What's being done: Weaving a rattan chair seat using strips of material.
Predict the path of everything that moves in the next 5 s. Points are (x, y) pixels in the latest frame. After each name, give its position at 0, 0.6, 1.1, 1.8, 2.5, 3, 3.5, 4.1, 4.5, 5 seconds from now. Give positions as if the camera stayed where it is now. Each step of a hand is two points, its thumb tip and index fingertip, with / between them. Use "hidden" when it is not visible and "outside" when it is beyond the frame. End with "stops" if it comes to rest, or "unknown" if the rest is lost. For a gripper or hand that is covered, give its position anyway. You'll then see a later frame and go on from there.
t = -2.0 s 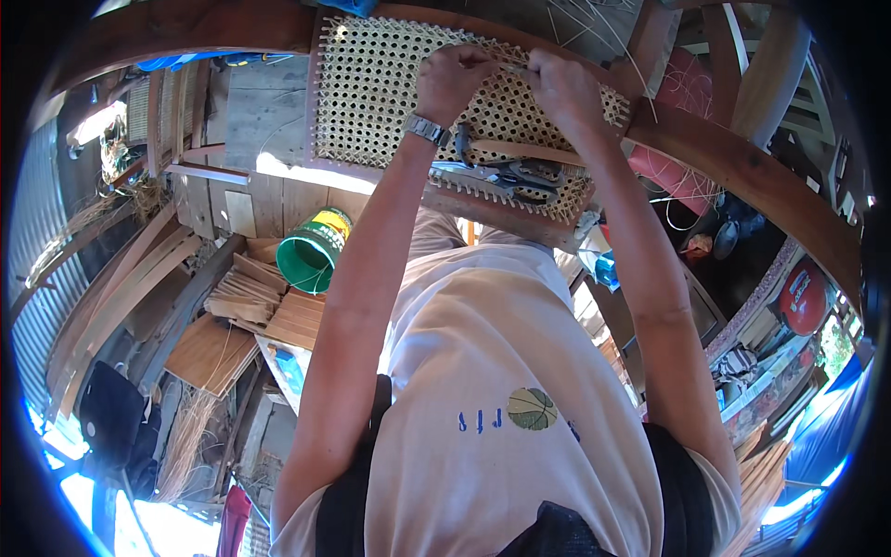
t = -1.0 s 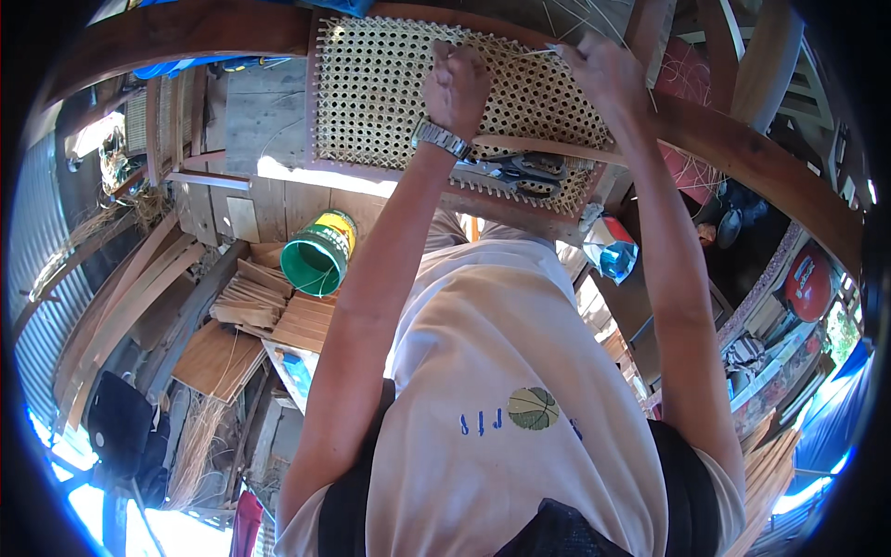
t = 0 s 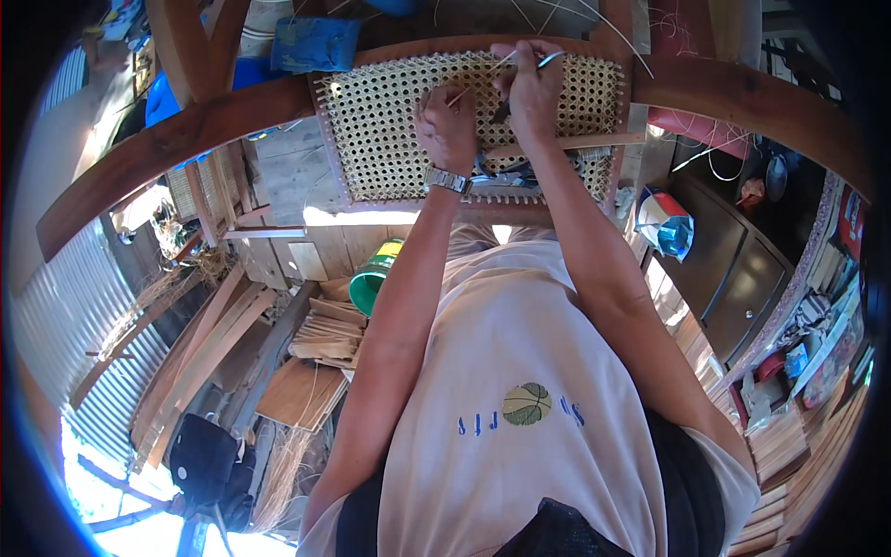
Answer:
curved metal weaving pick with dark handle: (526, 81) (591, 38) hidden hidden (507, 62) (533, 62) (534, 79) (531, 64) stops
thin rattan strip: (484, 72) (530, 44) (498, 24) (488, 61) (493, 57) (518, 56) (505, 67) (507, 58) stops
left hand: (470, 96)/(459, 95) (469, 95)/(463, 92) (507, 56)/(504, 55) (478, 71)/(465, 72) (486, 75)/(474, 66) (515, 66)/(504, 58) (482, 62)/(478, 66) (486, 61)/(482, 65) (489, 60)/(484, 62) (491, 61)/(488, 60)
right hand: (520, 47)/(520, 51) outside (581, 35)/(594, 47) (528, 61)/(526, 57) (512, 56)/(530, 49) (531, 63)/(556, 63) (540, 81)/(548, 79) (537, 63)/(546, 59) (534, 56)/(539, 56) (535, 52)/(539, 49)

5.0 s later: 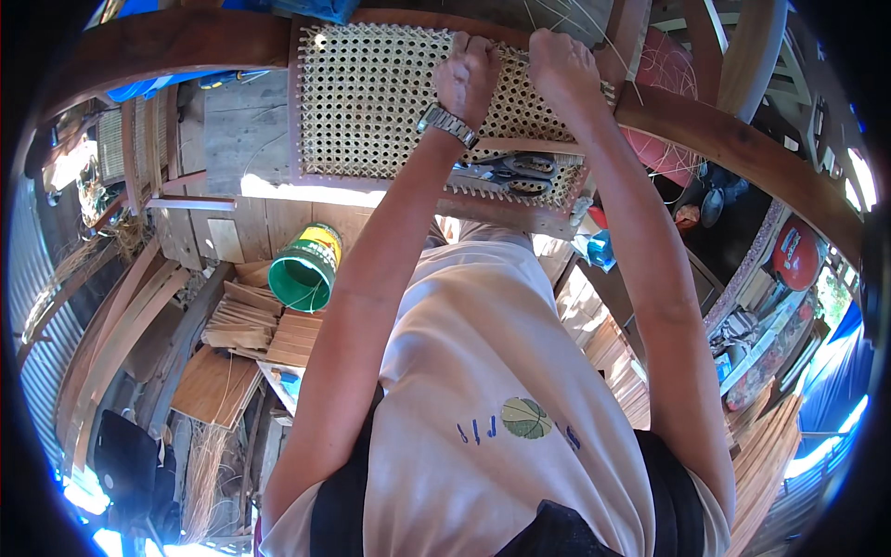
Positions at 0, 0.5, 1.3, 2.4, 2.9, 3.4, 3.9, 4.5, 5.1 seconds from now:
curved metal weaving pick with dark handle: (532, 60) (533, 57) (531, 56) hidden (569, 43) (580, 31) (592, 79) (566, 69) (593, 65)
thin rattan strip: (510, 52) (514, 51) (513, 51) (535, 45) (519, 48) (521, 48) (528, 47) (530, 46) (544, 42)
left hand: (488, 52)/(485, 51) (493, 51)/(488, 51) (499, 51)/(491, 51) (493, 60)/(491, 63) (482, 71)/(470, 71) (476, 72)/(470, 69) (482, 70)/(478, 68) (479, 73)/(473, 70) (513, 36)/(514, 29)
right hand: (540, 54)/(542, 53) (535, 57)/(545, 55) (532, 57)/(547, 54) (581, 37)/(609, 45) (530, 40)/(539, 45) (568, 31)/(578, 41) (567, 30)/(564, 33) (569, 21)/(564, 26) (615, 17)/(610, 20)

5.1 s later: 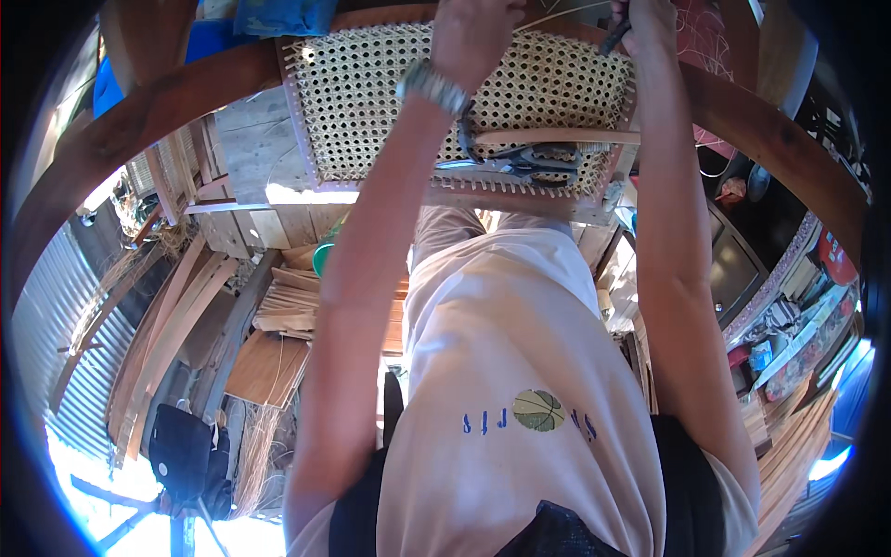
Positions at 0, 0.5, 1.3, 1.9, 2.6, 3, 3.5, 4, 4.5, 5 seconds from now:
black-handled scissors: (523, 164) (523, 164) (520, 161) (546, 146) (528, 107) (534, 109) (536, 122) (526, 105) stops
curved metal weaving pick with dark handle: (615, 35) (598, 39) hidden hidden (548, 132) hidden hidden hidden (569, 7) (549, 4)
thin rattan strip: (554, 15) (563, 16) (569, 14) (579, 7) (581, 7) (590, 5) outside hidden hidden hidden
left hand: (515, 14)/(516, 6) (548, 22)/(543, 21) (550, 18)/(544, 20) (561, 14)/(548, 16) (562, 17)/(545, 17) (562, 14)/(548, 17) outside (395, 222)/(387, 217) (505, 221)/(501, 215) (508, 24)/(506, 21)
right hand: outside outside (552, 184)/(549, 158) (530, 168)/(540, 177) (511, 112)/(521, 141) (512, 123)/(530, 145) (555, 157)/(567, 130) (553, 120)/(557, 96) (539, 17)/(542, 18) (535, 23)/(555, 28)

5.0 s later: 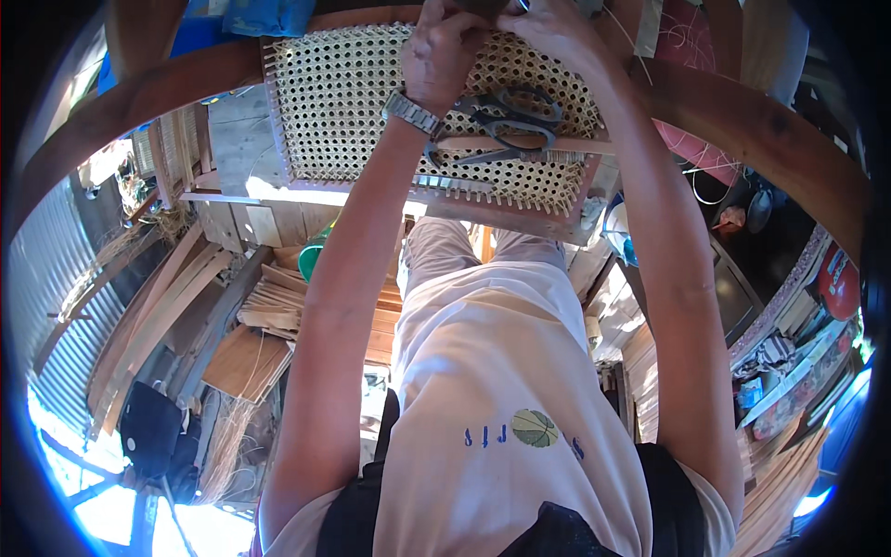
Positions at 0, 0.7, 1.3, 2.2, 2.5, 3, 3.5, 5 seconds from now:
wooden-handled hammer: (496, 142) (496, 142) (496, 142) (496, 142) (496, 142) (496, 142) (496, 142) (478, 132)
curved metal weaving pick with dark handle: (526, 6) (563, 17) (587, 143) (553, 87) (521, 65) (514, 62) (512, 56) hidden
left hand: (479, 25)/(476, 21) (483, 25)/(476, 26) (473, 35)/(473, 25) (464, 63)/(487, 31) (462, 77)/(477, 34) (465, 70)/(483, 32) (481, 66)/(490, 34) (355, 260)/(348, 255)
right hand: (510, 25)/(533, 32) (527, 24)/(537, 25) (555, 136)/(557, 135) (558, 99)/(561, 91) (523, 85)/(526, 61) (514, 73)/(516, 48) (517, 60)/(516, 44) (501, 153)/(502, 141)

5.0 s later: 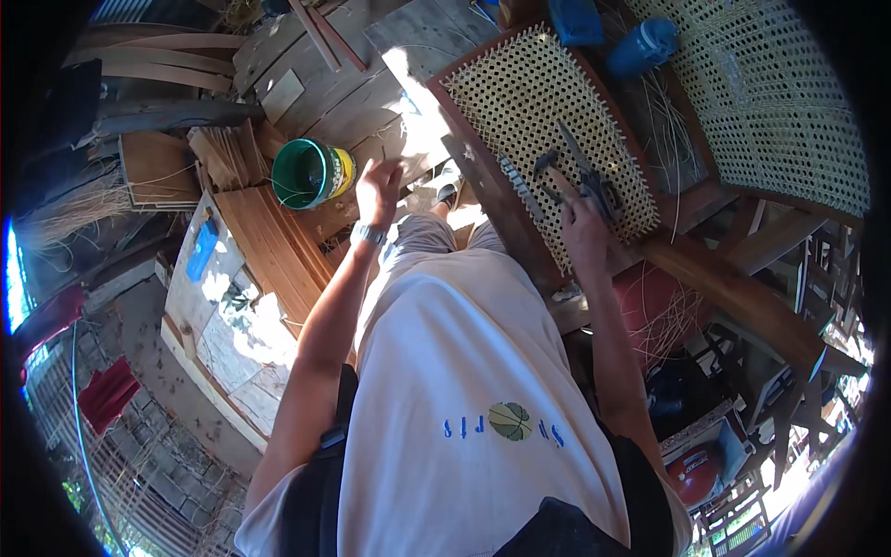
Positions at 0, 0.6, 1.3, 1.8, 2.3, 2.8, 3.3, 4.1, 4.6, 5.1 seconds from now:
wooden-handled hammer: (562, 185) (567, 194) (565, 197) (564, 202) (565, 199) (606, 250) (639, 189) (639, 185) (590, 207) (563, 205)
curved metal weaving pick with dark handle: hidden (586, 219) (569, 213) (568, 217) (570, 219) (604, 280) (635, 221) (633, 216) (592, 242) (591, 231)
left hand: (399, 171)/(397, 163) (485, 68)/(482, 56) (489, 61)/(486, 56) (470, 35)/(467, 33) (581, 128)/(582, 121) (625, 151)/(629, 143) (624, 151)/(632, 132) (563, 138)/(566, 129) (515, 164)/(518, 157) (445, 217)/(448, 210)
right hand: (567, 207)/(571, 202) (582, 214)/(588, 210) (569, 207)/(573, 205) (566, 219)/(581, 202) (571, 221)/(582, 208) (598, 265)/(602, 269) (629, 205)/(652, 190) (628, 200)/(650, 183) (588, 229)/(604, 208) (563, 219)/(574, 205)

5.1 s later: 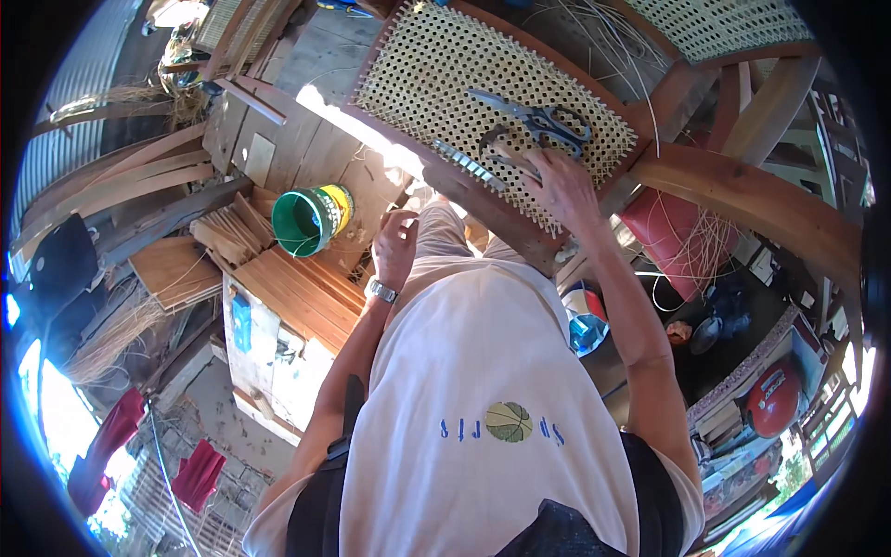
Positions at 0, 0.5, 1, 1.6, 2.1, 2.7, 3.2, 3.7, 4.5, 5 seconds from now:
wooden-handled hammer: (523, 163) (527, 157) (549, 167) (549, 167) (549, 167) (549, 167) (549, 167) (549, 167) (549, 167) hidden
curved metal weaving pick with dark handle: (562, 179) (559, 168) (528, 189) (491, 216) (608, 286) (693, 263) (699, 257) (709, 240) (760, 303) (738, 399)
long thin rattan strip: hidden hidden hidden hidden hidden hidden hidden (707, 227) (764, 277) (765, 332)
left hand: (414, 222)/(414, 215) (408, 211)/(406, 205) (387, 160)/(395, 166) (415, 128)/(418, 127) (529, 197)/(528, 194) (567, 266)/(564, 261) (603, 262)/(599, 257) (630, 272)/(626, 268) (748, 271)/(740, 270) (785, 287)/(783, 283)
right hand: (528, 178)/(534, 159) (544, 172)/(553, 155) (460, 216)/(471, 216) (482, 213)/(492, 223) (608, 280)/(603, 282) (693, 261)/(694, 263) (700, 254)/(697, 257) (710, 237)/(708, 240) (762, 296)/(756, 290) (741, 384)/(736, 378)

